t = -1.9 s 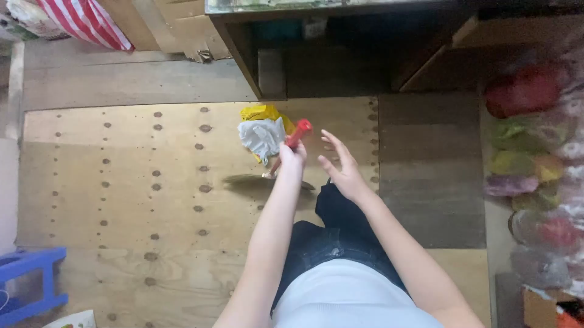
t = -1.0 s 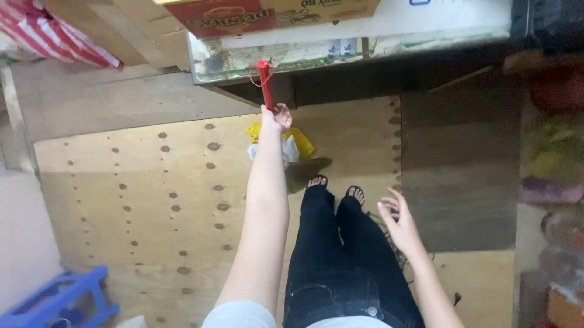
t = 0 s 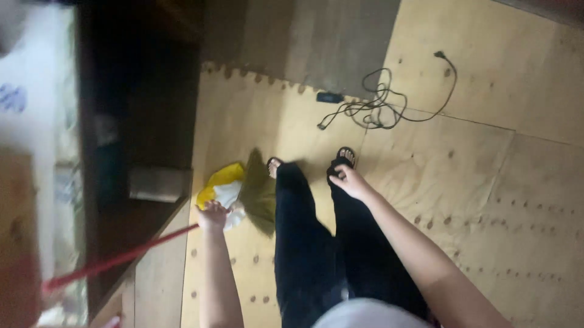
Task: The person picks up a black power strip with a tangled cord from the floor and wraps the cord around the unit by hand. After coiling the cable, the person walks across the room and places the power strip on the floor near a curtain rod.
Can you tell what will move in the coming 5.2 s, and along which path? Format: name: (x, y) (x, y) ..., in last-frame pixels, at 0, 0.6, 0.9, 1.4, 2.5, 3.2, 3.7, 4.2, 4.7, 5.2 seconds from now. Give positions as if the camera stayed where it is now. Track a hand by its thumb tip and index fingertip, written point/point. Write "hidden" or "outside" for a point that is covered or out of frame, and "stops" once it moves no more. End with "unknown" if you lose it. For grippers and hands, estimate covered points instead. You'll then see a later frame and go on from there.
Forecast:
black power strip with cord: (329, 97) (329, 97) (323, 104) (349, 92) outside (551, 68) outside (541, 72) outside outside
left hand: (195, 203)/(206, 201) (321, 154)/(317, 156) (312, 144)/(312, 142) (313, 156)/(315, 153) outside (511, 87)/(501, 97) (566, 122)/(574, 151) (552, 138)/(583, 141) (547, 134)/(545, 118) (564, 154)/(530, 123)
right hand: (329, 177)/(335, 170) (331, 120)/(333, 111) (325, 111)/(323, 103) (345, 103)/(353, 92) outside (499, 135)/(523, 114) (503, 117)/(532, 97) (507, 129)/(529, 121) (573, 174)/(579, 178) outside

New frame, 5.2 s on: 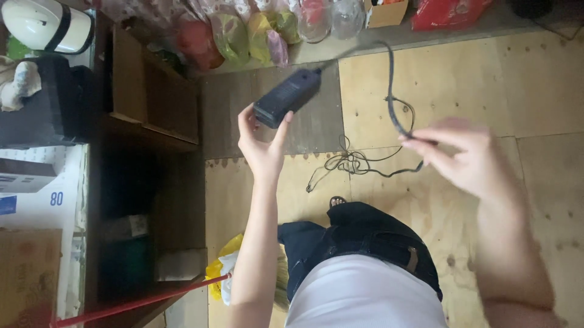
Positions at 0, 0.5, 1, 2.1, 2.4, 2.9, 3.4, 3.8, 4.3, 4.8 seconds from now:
black power strip with cord: (287, 96) (304, 149) (280, 55) (314, 87) (309, 53) (336, 28) (356, 15) (363, 52) (357, 70) (293, 99)
left hand: (287, 116)/(259, 106) (272, 138)/(296, 131) (280, 75)/(244, 57) (271, 88)/(288, 72) (276, 74)/(275, 52) (302, 60)/(283, 0) outside/(310, 15) (309, 52)/(335, 50) (326, 95)/(311, 67) (277, 100)/(267, 76)
right hand: (411, 152)/(405, 138) (423, 4)/(446, 33) (335, 109)/(330, 107) (388, 35)/outside (415, 14)/(393, 41) (394, 14)/(380, 20) (397, 37)/outside (420, 39)/(423, 31) (448, 12)/(409, 28) (400, 85)/(400, 53)

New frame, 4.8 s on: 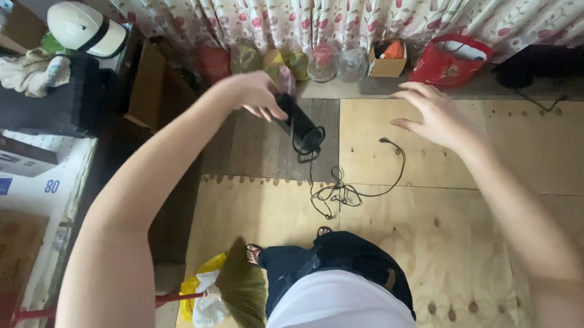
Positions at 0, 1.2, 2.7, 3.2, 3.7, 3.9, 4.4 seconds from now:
black power strip with cord: (299, 123) (323, 34) outside (211, 23) (280, 122) (301, 63) outside
left hand: (286, 121)/(279, 101) (299, 64)/(285, 32) unknown
right hand: (393, 123)/(395, 97) (407, 53)/(390, 68) (300, 145)/(297, 143) (477, 62)/(478, 64) outside (450, 38)/(451, 54) (358, 102)/(357, 98)

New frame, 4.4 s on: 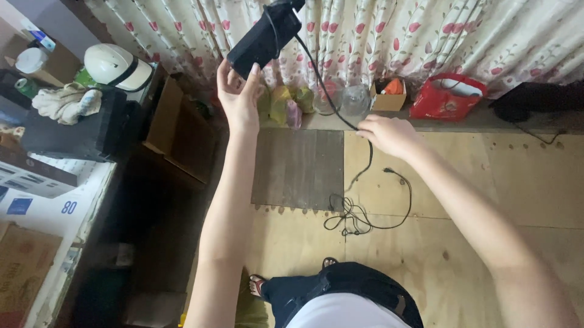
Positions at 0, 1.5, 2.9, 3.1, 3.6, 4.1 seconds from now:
black power strip with cord: (265, 39) (342, 102) (362, 104) (369, 102) (372, 115) (405, 61)
left hand: (255, 67)/(233, 56) (320, 125)/(307, 104) (324, 135)/(322, 115) (332, 123)/(326, 132) (332, 128)/(332, 138) (306, 82)/(299, 63)
right hand: (359, 133)/(358, 130) (435, 67)/(413, 32) (434, 51)/(412, 61) (432, 69)/(406, 63) (416, 110)/(400, 81) (441, 86)/(454, 41)

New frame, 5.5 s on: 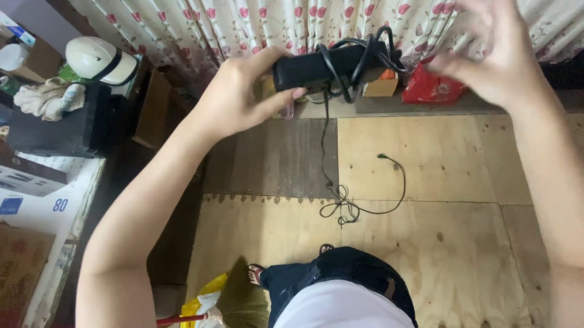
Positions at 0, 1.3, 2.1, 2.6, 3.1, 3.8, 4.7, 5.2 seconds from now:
black power strip with cord: (330, 69) (364, 62) (365, 81) (368, 78) (375, 95) (376, 101) (373, 105) (360, 79)
left hand: (300, 94)/(291, 67) (289, 90)/(286, 57) (326, 88)/(340, 83) (332, 101)/(330, 66) (330, 110)/(345, 93) (322, 103)/(335, 92) (344, 99)/(356, 99) (334, 105)/(327, 68)
right hand: (434, 65)/outside (390, 82)/(400, 38) (404, 70)/(390, 79) (443, 38)/(406, 65) (468, 36)/(403, 99) (406, 116)/(405, 79) (406, 110)/(396, 121) (465, 35)/(438, 42)

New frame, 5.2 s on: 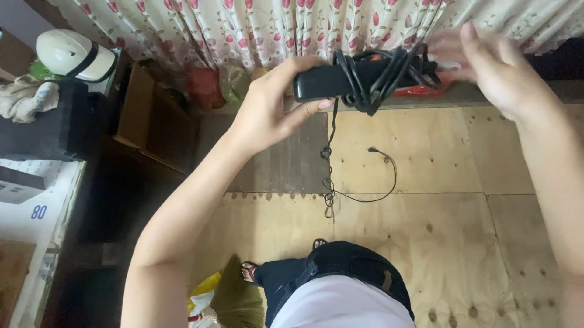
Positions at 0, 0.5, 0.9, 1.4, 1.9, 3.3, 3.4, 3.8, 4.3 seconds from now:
black power strip with cord: (358, 78) (348, 86) (363, 61) (343, 81) (328, 83) (371, 57) (372, 59) (369, 61) (369, 83)
left hand: (330, 106)/(322, 66) (312, 75)/(325, 84) (296, 70)/(292, 36) (310, 74)/(316, 88) (299, 93)/(288, 76) (296, 65)/(330, 49) (320, 86)/(332, 53) (334, 85)/(331, 67) (333, 99)/(332, 82)
right hand: (465, 30)/(435, 37) (388, 87)/(365, 91) (389, 77)/(404, 44) (367, 85)/(387, 76) (394, 65)/outside (397, 97)/(435, 38) (399, 98)/(437, 36) (400, 81)/(425, 7) (373, 123)/(425, 37)

